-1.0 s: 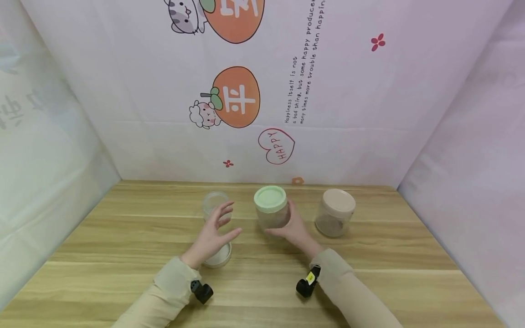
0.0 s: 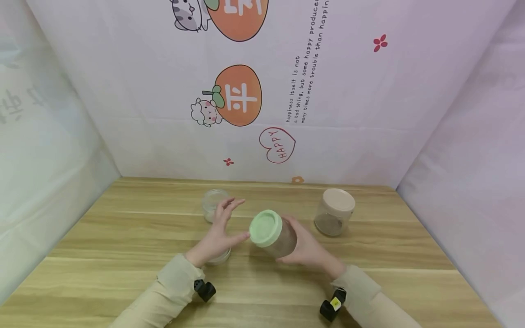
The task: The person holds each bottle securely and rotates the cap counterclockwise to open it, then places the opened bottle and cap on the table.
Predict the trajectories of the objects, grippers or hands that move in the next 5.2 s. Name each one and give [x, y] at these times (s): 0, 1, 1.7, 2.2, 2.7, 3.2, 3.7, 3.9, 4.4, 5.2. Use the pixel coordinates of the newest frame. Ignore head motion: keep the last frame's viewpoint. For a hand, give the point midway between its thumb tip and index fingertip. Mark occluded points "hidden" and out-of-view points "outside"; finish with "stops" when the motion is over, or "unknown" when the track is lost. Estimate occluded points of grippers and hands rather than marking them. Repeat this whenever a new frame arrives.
light green lid: [266, 228] [261, 236] [258, 237] [258, 238] [258, 238] [257, 238] [256, 239] [256, 238] [254, 234] [257, 232]
left hand: [252, 217] [273, 239] [272, 239] [271, 240] [271, 241] [269, 241] [269, 241] [269, 240] [266, 233] [264, 234]

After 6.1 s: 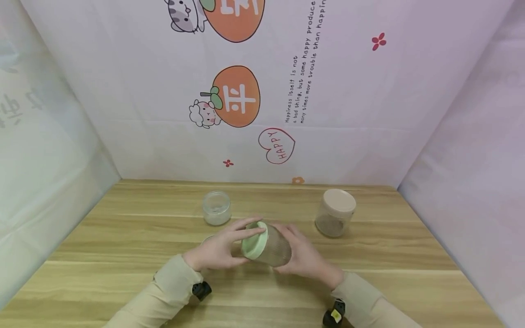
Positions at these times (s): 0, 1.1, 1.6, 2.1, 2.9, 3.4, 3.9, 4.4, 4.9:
left hand: [263, 246] [263, 240] [262, 238] [261, 234] [262, 230] [268, 245] stops

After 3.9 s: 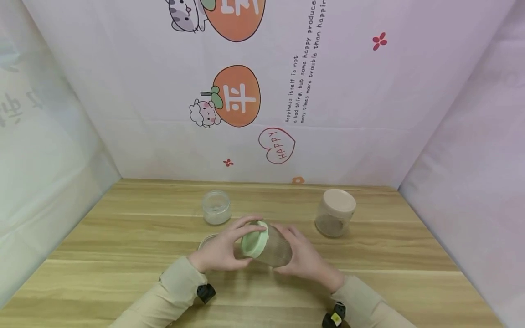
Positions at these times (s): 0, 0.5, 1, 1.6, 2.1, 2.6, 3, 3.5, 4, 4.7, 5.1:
left hand: [264, 245] [264, 247] [265, 246] [264, 242] [263, 240] [264, 235] [263, 232] [264, 241] [260, 252] [258, 249] [259, 247]

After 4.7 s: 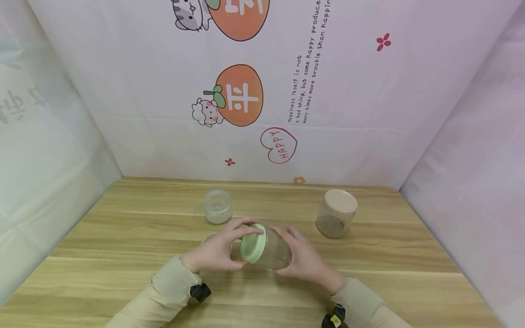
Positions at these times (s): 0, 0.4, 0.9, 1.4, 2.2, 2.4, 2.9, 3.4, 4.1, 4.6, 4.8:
left hand: [260, 249] [261, 247] [263, 242] [263, 240] [263, 234] [264, 232] [262, 231] [266, 242] [261, 250] stops

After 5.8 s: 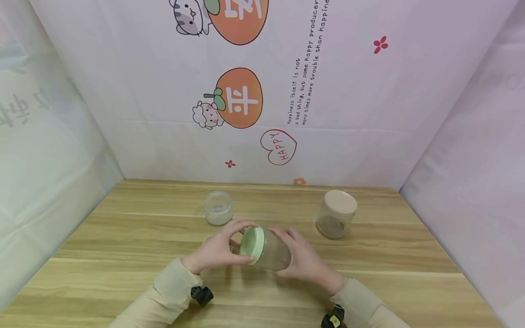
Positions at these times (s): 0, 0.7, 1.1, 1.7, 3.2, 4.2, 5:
left hand: [263, 243] [262, 238] [262, 237] [264, 242] [263, 246] [259, 236] [253, 238]

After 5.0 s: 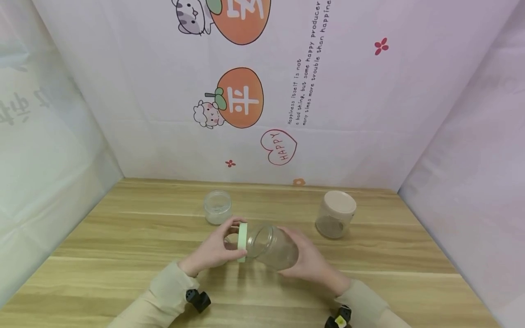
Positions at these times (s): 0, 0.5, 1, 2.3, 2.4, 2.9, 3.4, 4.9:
tall clear jar: [274, 248] [294, 243] [316, 244] [324, 250] [324, 250] [324, 251] [322, 252] [296, 212]
light green lid: [243, 242] [255, 249] [272, 253] [281, 252] [281, 253] stops
left hand: [253, 238] [266, 244] [280, 249] [286, 247] [285, 247] [283, 250] [283, 253] [265, 238]
right hand: [282, 250] [303, 247] [324, 250] [331, 255] [331, 256] [330, 257] [329, 258] [303, 214]

